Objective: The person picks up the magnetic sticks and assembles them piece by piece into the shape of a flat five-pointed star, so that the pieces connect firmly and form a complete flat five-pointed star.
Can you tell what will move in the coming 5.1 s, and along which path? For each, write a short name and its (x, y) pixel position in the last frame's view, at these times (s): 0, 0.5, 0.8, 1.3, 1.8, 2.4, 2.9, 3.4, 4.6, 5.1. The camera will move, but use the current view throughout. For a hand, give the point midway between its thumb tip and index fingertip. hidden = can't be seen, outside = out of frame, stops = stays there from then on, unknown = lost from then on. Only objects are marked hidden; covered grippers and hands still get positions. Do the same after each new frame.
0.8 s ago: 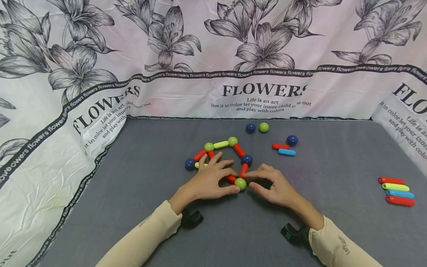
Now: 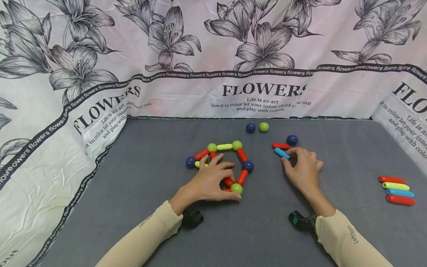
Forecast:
light blue magnetic stick: (282, 154) (268, 160) (258, 174) (250, 182) stops
red magnetic stick: (281, 146) (281, 146) (281, 146) (281, 146) (281, 146) (281, 146) (281, 146) (281, 146) (266, 154) (271, 161)
left hand: (239, 190) (243, 181) (239, 185) stops
right hand: (287, 155) (272, 162) (262, 174) (254, 182) (253, 181) (255, 178) (275, 157) (272, 159) (267, 158) (269, 160)

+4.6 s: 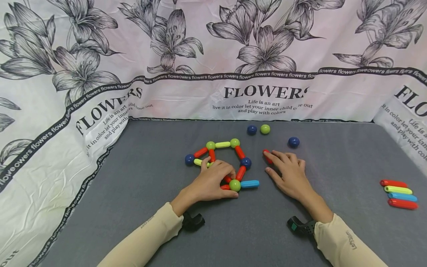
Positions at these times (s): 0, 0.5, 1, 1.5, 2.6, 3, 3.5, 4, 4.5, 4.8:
light blue magnetic stick: (250, 184) (250, 184) (250, 184) (250, 184) (250, 184) (250, 184) (250, 184) (250, 184) (241, 183) (241, 183)
red magnetic stick: (268, 156) (273, 163) (269, 169) (258, 172) (251, 174) stops
dark blue magnetic ball: (294, 142) (294, 142) (294, 142) (294, 142) (294, 142) (294, 142) (277, 155) (267, 169) (259, 181) (258, 181)
right hand: (268, 160) (270, 162) (267, 168) (258, 171) (284, 156) (297, 144) (274, 154) (265, 169) (258, 181) (257, 182)

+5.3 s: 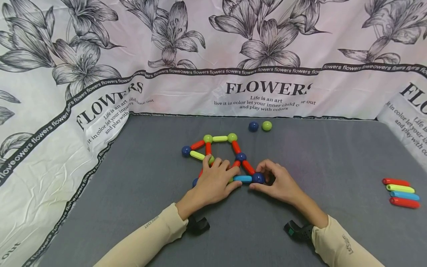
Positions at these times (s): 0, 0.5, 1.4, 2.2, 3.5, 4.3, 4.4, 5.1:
light blue magnetic stick: (243, 179) (242, 179) (241, 180) (233, 190) (229, 192) stops
red magnetic stick: (248, 168) (248, 168) (249, 170) (243, 182) (238, 185) stops
dark blue magnetic ball: (258, 179) (258, 179) (257, 180) (242, 198) (235, 200) stops
left hand: (243, 179) (242, 176) (237, 173) stops
right hand: (257, 179) (255, 178) (258, 179) (250, 191) (250, 176) (293, 169) (300, 168) unknown

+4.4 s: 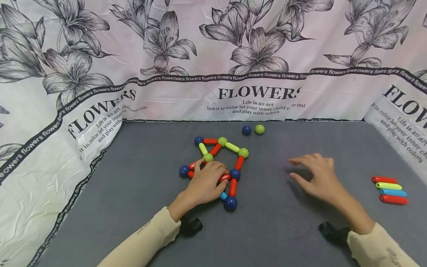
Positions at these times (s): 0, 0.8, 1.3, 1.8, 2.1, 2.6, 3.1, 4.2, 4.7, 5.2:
bunch of colored magnetic sticks: (389, 185) (384, 186) (381, 186) (298, 159) (281, 151) stops
red magnetic stick: (394, 200) (387, 199) (383, 199) (299, 169) (281, 161) (281, 161) (267, 170) (248, 176) stops
light blue magnetic stick: (394, 192) (389, 193) (387, 194) (301, 165) (283, 157) stops

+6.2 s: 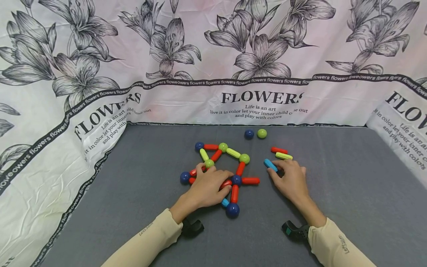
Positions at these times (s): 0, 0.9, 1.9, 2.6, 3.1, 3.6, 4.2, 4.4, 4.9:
red magnetic stick: (235, 194) (235, 194) (225, 202) (217, 207) stops
dark blue magnetic ball: (232, 211) (232, 211) (219, 212) (212, 216) stops
red magnetic stick: (251, 181) (251, 181) (245, 186) (239, 188) stops
light blue magnetic stick: (271, 165) (259, 171) (250, 175) (247, 180) (247, 180) (247, 180) (244, 177) stops
left hand: (236, 179) (238, 183) (240, 181) (241, 190) (241, 190) stops
right hand: (272, 166) (260, 172) (255, 177) (250, 184) (250, 183) (251, 182) (282, 155) (283, 152) (283, 143)

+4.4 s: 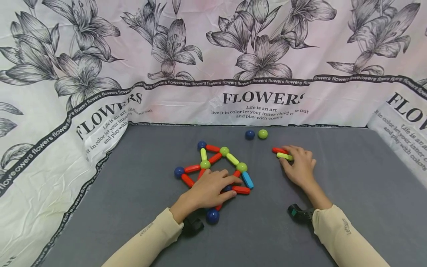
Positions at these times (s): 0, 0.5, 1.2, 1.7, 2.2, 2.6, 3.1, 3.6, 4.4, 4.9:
lime green magnetic ball: (263, 134) (263, 134) (261, 145) (260, 166) (258, 182) (257, 188) (254, 189) (254, 188) stops
right hand: (284, 152) (284, 144) (261, 144) (259, 168) (258, 184) (256, 190) (255, 194) (254, 192) (253, 188) (250, 184)

